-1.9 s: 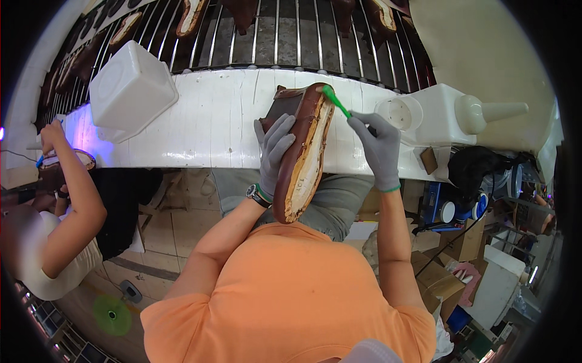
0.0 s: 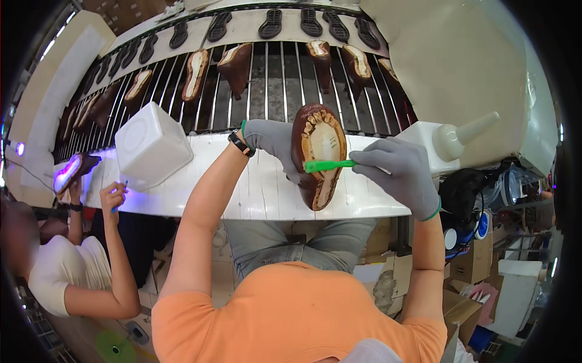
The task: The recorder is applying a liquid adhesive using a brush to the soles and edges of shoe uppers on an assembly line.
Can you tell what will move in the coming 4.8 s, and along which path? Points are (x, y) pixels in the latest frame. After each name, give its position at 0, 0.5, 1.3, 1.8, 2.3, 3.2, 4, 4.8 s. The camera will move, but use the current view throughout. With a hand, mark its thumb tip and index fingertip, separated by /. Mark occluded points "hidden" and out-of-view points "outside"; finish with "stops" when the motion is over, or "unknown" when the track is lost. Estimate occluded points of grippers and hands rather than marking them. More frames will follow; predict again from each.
green adhesive brush: (331, 165) (388, 150) (357, 181) (318, 162) (330, 180) (340, 199) (347, 223) (338, 212)
brown leather boot upper: (319, 154) (302, 154) (312, 216) (313, 214) (313, 216) (314, 207) (317, 234) (311, 226)
left hand: (300, 186)/(322, 166) (287, 140)/(300, 136) (291, 183)/(309, 190) (296, 183)/(312, 187) (295, 182)/(313, 189) (301, 172)/(313, 179) (350, 204)/(358, 206) (348, 229)/(354, 210)
right hand: (361, 158)/(358, 146) (398, 168)/(400, 160) (370, 194)/(364, 195) (335, 165)/(336, 164) (346, 179)/(345, 177) (361, 202)/(358, 200) (362, 217)/(355, 209) (357, 208)/(353, 201)

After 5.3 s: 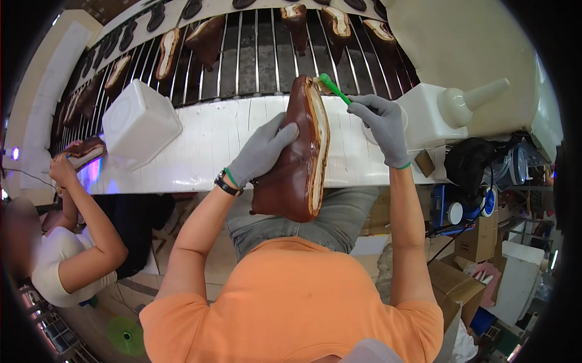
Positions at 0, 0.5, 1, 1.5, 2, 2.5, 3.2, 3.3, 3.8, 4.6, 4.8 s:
green adhesive brush: (336, 91) (333, 175) (377, 154) (379, 152) (376, 158) (375, 167) (370, 164) (370, 163) (392, 138) (389, 134) (354, 133)
brown leather boot upper: (296, 154) (292, 155) (285, 145) (250, 77) (233, 47) stops
brown leather boot upper: (336, 29) (336, 29) (336, 29) (336, 29) (336, 29) (326, 25) (336, 46) (336, 38) (313, 92) (273, 95) (277, 158)
left hand: (294, 127)/(298, 120) (289, 128)/(296, 124) (277, 196)/(271, 140) (262, 111)/(243, 85) (312, 62)/(286, 38) (330, 38)/(315, 22) (332, 62)/(317, 45) (325, 34)/(312, 21) (281, 146)/(300, 127) (282, 105)/(260, 89) (259, 158)/(279, 136)
right hand: (353, 106)/(349, 103) (352, 169)/(347, 166) (375, 164)/(362, 162) (377, 162)/(366, 161) (373, 168)/(363, 167) (372, 175)/(361, 171) (371, 172)/(358, 165) (371, 173)/(360, 165) (396, 155)/(399, 150) (396, 145)/(386, 144) (363, 152)/(355, 150)

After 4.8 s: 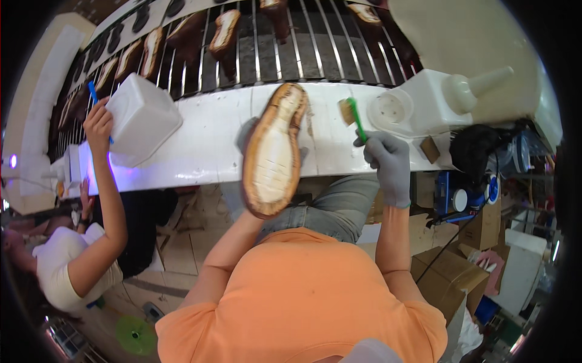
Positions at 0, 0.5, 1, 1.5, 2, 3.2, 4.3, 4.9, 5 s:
green adhesive brush: (356, 121) (319, 153) (328, 96) (321, 178) (319, 162) (382, 100) (331, 142) (323, 129) (329, 138)
brown leather boot upper: (275, 151) (297, 164) (299, 163) (295, 163) (291, 161) (308, 95) (312, 174) stops
left hand: (256, 151)/(276, 127) (306, 162)/(284, 146) (307, 159)/(292, 147) (307, 158)/(291, 142) (303, 148)/(287, 121) (294, 100)/(304, 92) (291, 144)/(309, 150) (294, 144)/(314, 151) (293, 144)/(313, 151)
right hand: (366, 141)/(357, 138) (336, 166)/(334, 158) (344, 110)/(345, 108) (345, 186)/(338, 174) (344, 173)/(339, 161) (397, 120)/(397, 108) (352, 149)/(348, 144) (343, 130)/(341, 129) (347, 137)/(345, 134)

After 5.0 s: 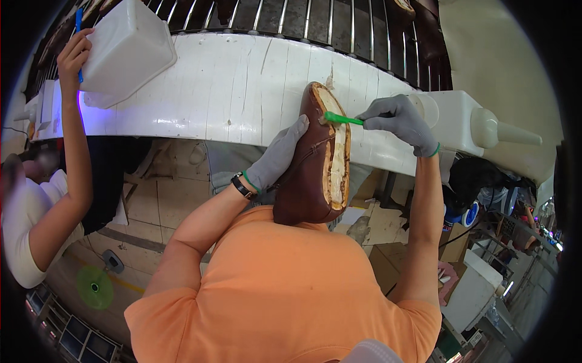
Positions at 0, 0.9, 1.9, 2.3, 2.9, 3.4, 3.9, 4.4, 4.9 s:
green adhesive brush: (344, 119) (356, 186) (369, 180) (370, 175) (373, 164) (364, 136) (369, 163) (397, 76) (390, 74)
brown leather boot upper: (316, 157) (318, 159) (319, 180) (321, 187) (320, 141) (311, 108) (311, 93) (271, 85) (289, 92)
left hand: (303, 115)/(320, 127) (312, 117)/(322, 126) (370, 183)/(374, 168) (359, 228)/(374, 202) (345, 90)/(350, 107) (312, 54)/(318, 64) (304, 49)/(309, 57) (295, 102)/(276, 70) (294, 110)/(279, 82)
right hand: (364, 125)/(361, 120) (381, 188)/(379, 182) (391, 179)/(386, 165) (388, 168)/(381, 156) (394, 174)/(391, 159) (385, 156)/(382, 146) (395, 160)/(393, 156) (399, 100)/(395, 85) (389, 96)/(390, 77)

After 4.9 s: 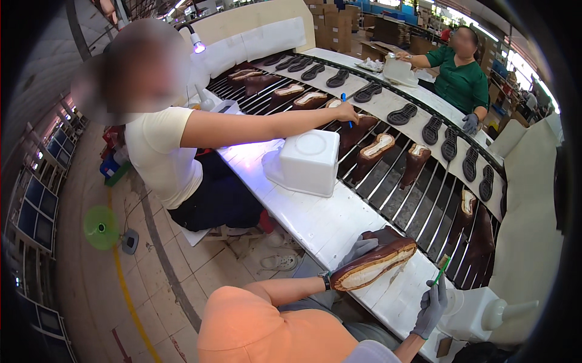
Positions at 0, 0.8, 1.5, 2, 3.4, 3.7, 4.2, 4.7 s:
green adhesive brush: (441, 270) (419, 266) (358, 290) (434, 314) (432, 297) (500, 250) (507, 198) (459, 320)
brown leather boot upper: (375, 260) (365, 263) (376, 269) (388, 254) (438, 183) stops
brown leather boot upper: (482, 238) (482, 238) (482, 238) (482, 238) (482, 238) (482, 233) (494, 213) (397, 231)
left hand: (372, 271)/(375, 249) (375, 261)/(390, 260) (378, 281)/(382, 252) (393, 252)/(397, 233) (417, 214)/(398, 186) (412, 206)/(396, 189) (418, 214)/(416, 204) (406, 237)/(403, 224)
right hand: (433, 286)/(441, 274) (416, 283)/(414, 281) (365, 306)/(370, 301) (425, 326)/(425, 320) (425, 299)/(419, 293) (485, 242)/(496, 248) (497, 217)/(506, 207) (455, 335)/(454, 333)

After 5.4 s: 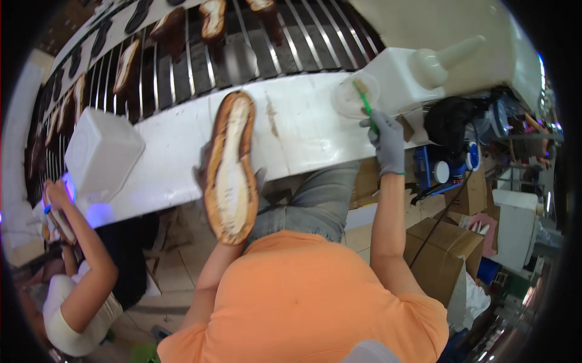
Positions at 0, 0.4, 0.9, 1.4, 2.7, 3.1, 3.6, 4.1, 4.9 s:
green adhesive brush: (366, 103) (276, 176) (277, 119) (280, 131) (260, 138) (267, 69) (374, 94) (366, 102) (276, 129)
brown leather boot upper: (231, 167) (253, 165) (258, 165) (259, 165) (259, 143) (268, 124) (221, 132) (265, 177) (281, 177)
left hand: (218, 174)/(228, 150) (236, 171)/(254, 146) (269, 171)/(251, 160) (267, 164)/(247, 160) (258, 189)/(275, 133) (253, 166)/(280, 116) (187, 129)/(222, 112) (234, 151)/(267, 148) (254, 149)/(270, 148)
right hand: (372, 109)/(363, 110) (299, 180)/(293, 168) (294, 133)/(293, 124) (299, 140)/(297, 135) (299, 131)/(283, 115) (303, 83)/(297, 66) (384, 110)/(388, 108) (375, 116)/(370, 115) (297, 134)/(298, 131)

